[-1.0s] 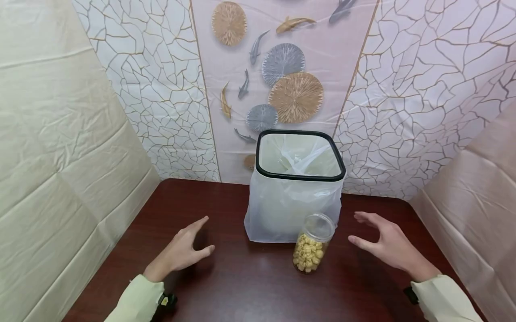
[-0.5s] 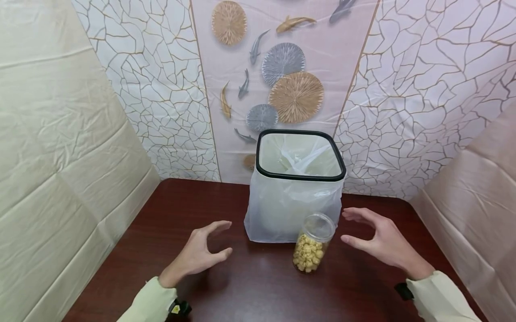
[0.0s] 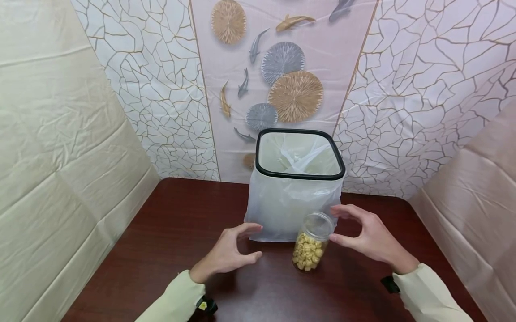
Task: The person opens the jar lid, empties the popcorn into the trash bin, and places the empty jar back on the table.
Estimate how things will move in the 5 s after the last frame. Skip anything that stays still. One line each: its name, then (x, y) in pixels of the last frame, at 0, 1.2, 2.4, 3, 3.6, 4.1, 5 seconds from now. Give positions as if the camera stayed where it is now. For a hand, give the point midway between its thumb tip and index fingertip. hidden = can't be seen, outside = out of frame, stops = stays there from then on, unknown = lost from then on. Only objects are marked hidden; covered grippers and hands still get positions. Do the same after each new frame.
clear plastic jar: (312, 242) (313, 242) (288, 245) (272, 243) (271, 244) (271, 248) (273, 252)
clear round jar lid: (318, 224) (317, 224) (307, 239) (292, 239) (290, 242) (291, 245) (293, 251)
yellow popcorn: (307, 251) (308, 249) (275, 249) (258, 246) (258, 247) (259, 252) (261, 254)
left hand: (268, 239) (318, 244) (291, 246) (271, 240) (269, 241) (270, 247) (274, 251)
right hand: (334, 222) (318, 225) (310, 238) (295, 236) (291, 239) (293, 245) (293, 252)

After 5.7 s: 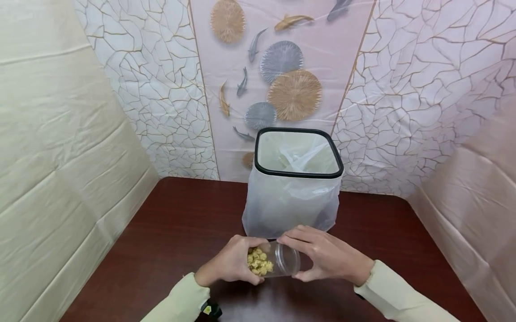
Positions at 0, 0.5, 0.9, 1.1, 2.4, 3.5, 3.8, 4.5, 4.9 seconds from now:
clear plastic jar: (270, 259) (267, 250) stops
clear round jar lid: (288, 258) (283, 244) (284, 243) (284, 244) (285, 244) stops
right hand: (291, 256) (287, 240) (287, 242) (287, 242) (291, 243) stops

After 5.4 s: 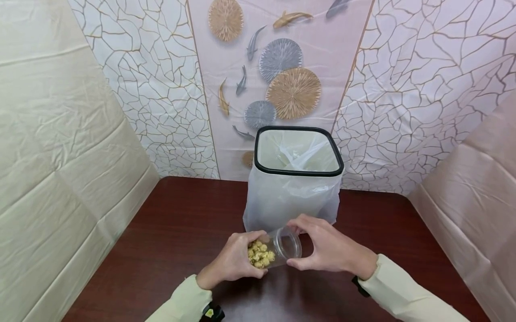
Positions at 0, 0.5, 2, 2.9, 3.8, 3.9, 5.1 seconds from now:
clear plastic jar: (272, 250) (265, 247) (233, 240) (220, 228) (220, 155) (224, 148) (249, 138)
clear round jar lid: (289, 244) (304, 240) (332, 269) stops
yellow popcorn: (260, 254) (254, 251) (224, 247) (212, 235) (208, 161) (212, 155) (250, 142)
left hand: (274, 254) (268, 250) (237, 241) (225, 230) (221, 162) (223, 157) (243, 137)
right hand: (291, 244) (305, 238) (334, 267) (337, 249) (341, 156) (335, 156) (329, 157)

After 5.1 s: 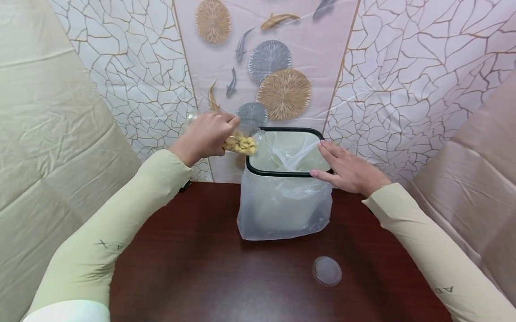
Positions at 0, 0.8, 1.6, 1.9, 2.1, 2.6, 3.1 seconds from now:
clear plastic jar: (240, 140) (256, 135) (254, 132) (243, 126) (227, 127) (214, 176) (211, 196)
yellow popcorn: (241, 144) (263, 151) hidden hidden hidden hidden hidden
left hand: (234, 139) (265, 116) (252, 121) (238, 132) (233, 139) (226, 173) (224, 193)

